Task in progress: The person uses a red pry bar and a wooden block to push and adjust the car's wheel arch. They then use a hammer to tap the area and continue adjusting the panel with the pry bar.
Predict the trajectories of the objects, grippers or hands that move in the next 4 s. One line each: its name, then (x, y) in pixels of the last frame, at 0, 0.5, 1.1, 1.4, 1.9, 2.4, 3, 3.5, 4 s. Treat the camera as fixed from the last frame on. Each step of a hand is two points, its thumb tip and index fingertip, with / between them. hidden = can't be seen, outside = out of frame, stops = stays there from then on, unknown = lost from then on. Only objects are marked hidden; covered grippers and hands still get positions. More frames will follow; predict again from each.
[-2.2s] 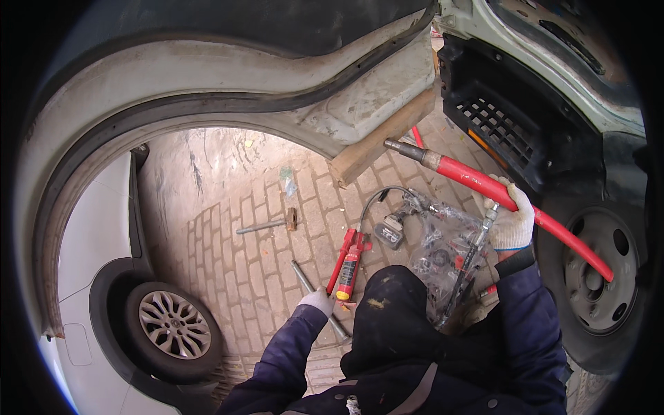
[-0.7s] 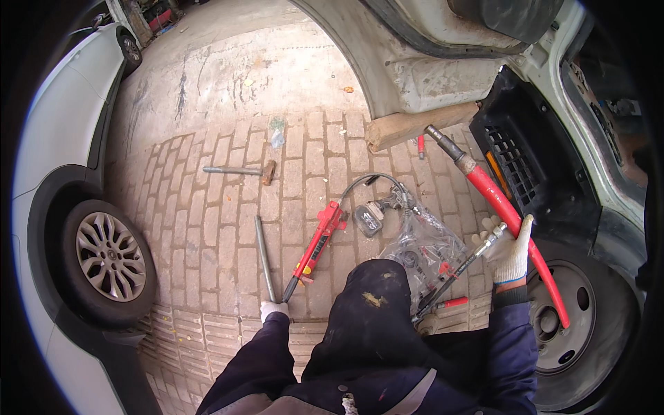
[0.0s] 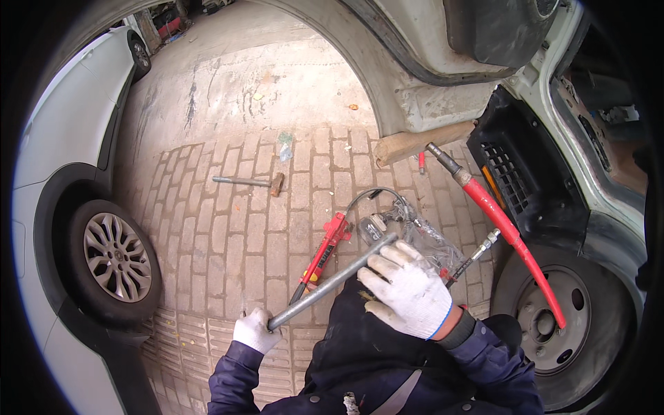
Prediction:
claw hammer with metal pipe handle: (316, 294) (344, 285) (393, 218) (368, 239) (421, 166) (416, 168) (369, 191) (331, 228) (330, 232)
left hand: (275, 324)/(269, 319) (308, 283)/(312, 265) outside outside/(284, 3) outside/(278, 7) outside/(273, 16) (271, 13)/outside (254, 15)/outside (247, 15)/outside
right hand: (377, 307)/(368, 275) (365, 308)/(372, 294) (411, 257)/(430, 246) (394, 260)/(408, 244) (432, 195)/(451, 195) (413, 198)/(434, 202) (380, 228)/(403, 225) (356, 259)/(378, 249) (356, 267)/(381, 252)

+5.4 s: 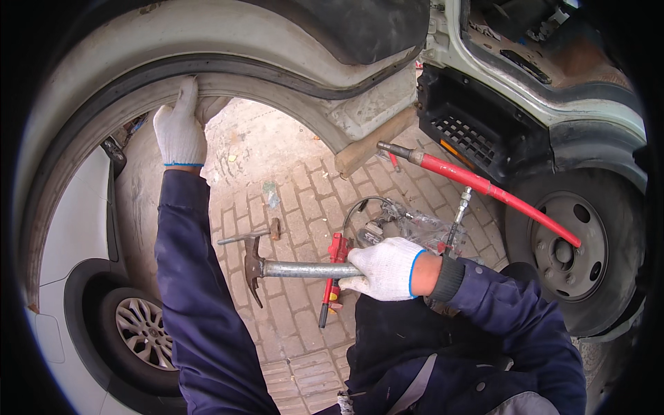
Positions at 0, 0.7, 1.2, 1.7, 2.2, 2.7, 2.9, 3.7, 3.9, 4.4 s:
claw hammer with metal pipe handle: (317, 270) (349, 198) (333, 226) (334, 237) (329, 282) (335, 263) (369, 173) (332, 221) (333, 220) (324, 256)
left hand: (193, 95)/(187, 78) (201, 102)/(199, 83) (203, 99)/(202, 75) (204, 98)/(202, 74) (198, 79)/(211, 90) (203, 80)/(214, 88) (197, 77)/(210, 84) (197, 77)/(209, 96) (199, 75)/(210, 93) (200, 85)/(212, 94)
right hand: (353, 277)/(370, 262) (358, 224)/(384, 223) (353, 250)/(375, 240) (359, 259)/(379, 247) (363, 290)/(379, 275) (372, 270)/(387, 253) (379, 196)/(402, 197) (364, 230)/(385, 229) (358, 246)/(379, 240) (353, 277)/(364, 260)

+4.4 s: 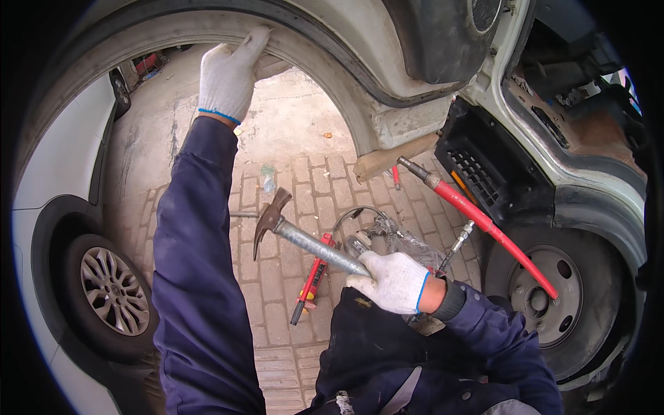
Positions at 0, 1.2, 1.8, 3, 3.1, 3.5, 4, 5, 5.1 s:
claw hammer with metal pipe handle: (327, 253) (376, 208) (356, 239) (345, 238) (366, 208) (420, 243) (506, 208) (483, 182) (473, 171)
long red hydraulic ram bar: (481, 220) (481, 220) (481, 220) (481, 220) (481, 220) (481, 220) (483, 225) (477, 241) (477, 241)
left hand: (260, 41)/(265, 55) (257, 49)/(266, 35) (244, 60)/(254, 32) (248, 57)/(254, 36) (248, 61)/(254, 40) (232, 61)/(241, 52) (299, 303)/(282, 300) (315, 104)/(312, 100) (323, 108)/(315, 105)
right hand: (353, 280)/(365, 266) (383, 233)/(400, 234) (382, 267)/(395, 257) (372, 263)/(386, 255) (381, 237)/(398, 239) (427, 281)/(437, 271) (493, 216)/(494, 218) (489, 178)/(475, 183) (480, 164)/(462, 172)

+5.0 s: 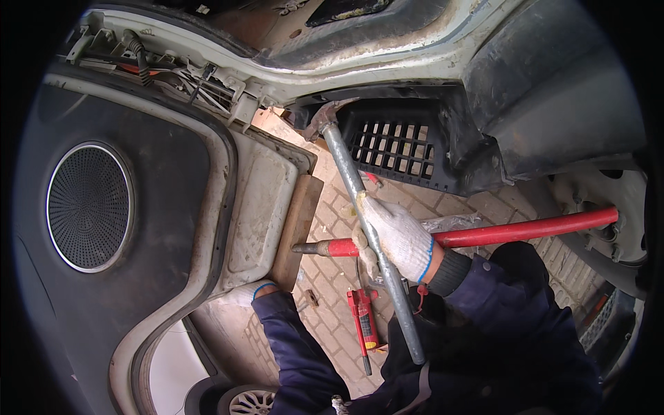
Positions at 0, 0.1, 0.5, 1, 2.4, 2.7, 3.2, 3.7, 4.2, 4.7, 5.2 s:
claw hammer with metal pipe handle: (361, 205) (342, 204) (321, 206) (319, 201) (327, 194) (317, 201) (379, 196) (429, 176) (422, 184) (419, 192) (416, 194)
long red hydraulic ram bar: (456, 239) (456, 239) (456, 239) (456, 239) (456, 239) (456, 239) (456, 239) (430, 217) (425, 222) stops
left hand: (219, 277)/(225, 258) (225, 272)/(230, 257) (220, 272)/(225, 260) (222, 272)/(225, 263) (225, 276)/(226, 272) (227, 272)/(227, 272) unknown
right hand: (362, 194)/(352, 219) (340, 188)/(333, 220) (330, 167)/(302, 195) (326, 165)/(301, 192) (329, 166)/(312, 197) (319, 169)/(302, 202) (363, 209)/(373, 223) (410, 184)/(420, 186) (398, 193)/(419, 189) (395, 200)/(417, 197) (392, 203)/(416, 200)

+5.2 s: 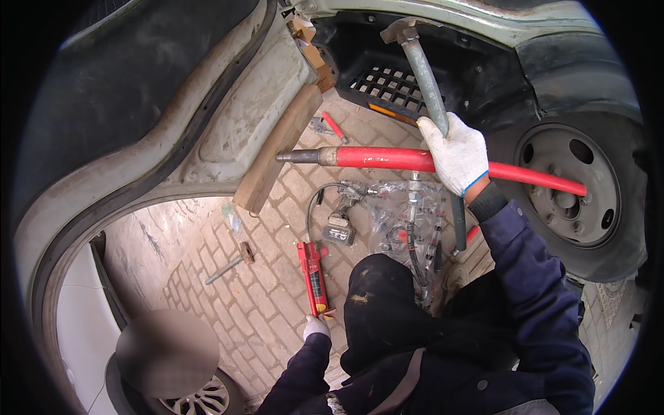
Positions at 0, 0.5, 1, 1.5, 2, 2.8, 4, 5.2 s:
left hand: (322, 314)/(311, 319) (305, 309)/(296, 313) (324, 311)/(313, 315) (322, 314)/(312, 319) (301, 309)/(293, 311) (302, 309)/(293, 312) (324, 313)/(313, 318) (314, 307)/(305, 311)

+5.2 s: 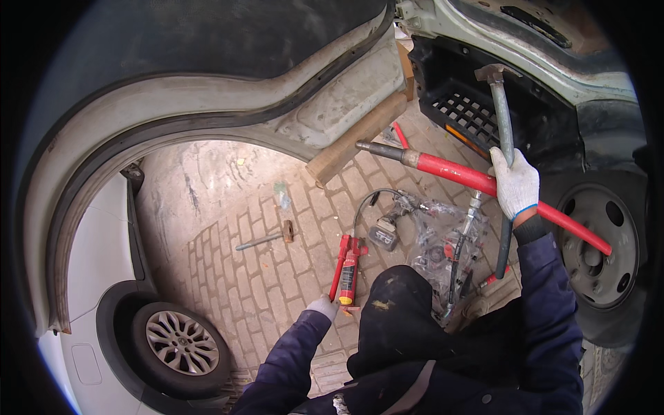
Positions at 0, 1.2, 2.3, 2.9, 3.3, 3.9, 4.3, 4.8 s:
claw hammer with metal pipe handle: (507, 154) (501, 155) (494, 152) (496, 151) (495, 152) (507, 154) stops
long red hydraulic ram bar: (488, 185) (492, 189) (506, 193) (501, 191) (503, 193) (491, 184) stops
left hand: (337, 300)/(327, 301) (332, 301)/(320, 302) (329, 296)/(319, 297) (341, 305)/(330, 307) (342, 302)/(329, 305) (350, 295)/(340, 279) (356, 270)/(357, 256) (361, 245)/(358, 244)

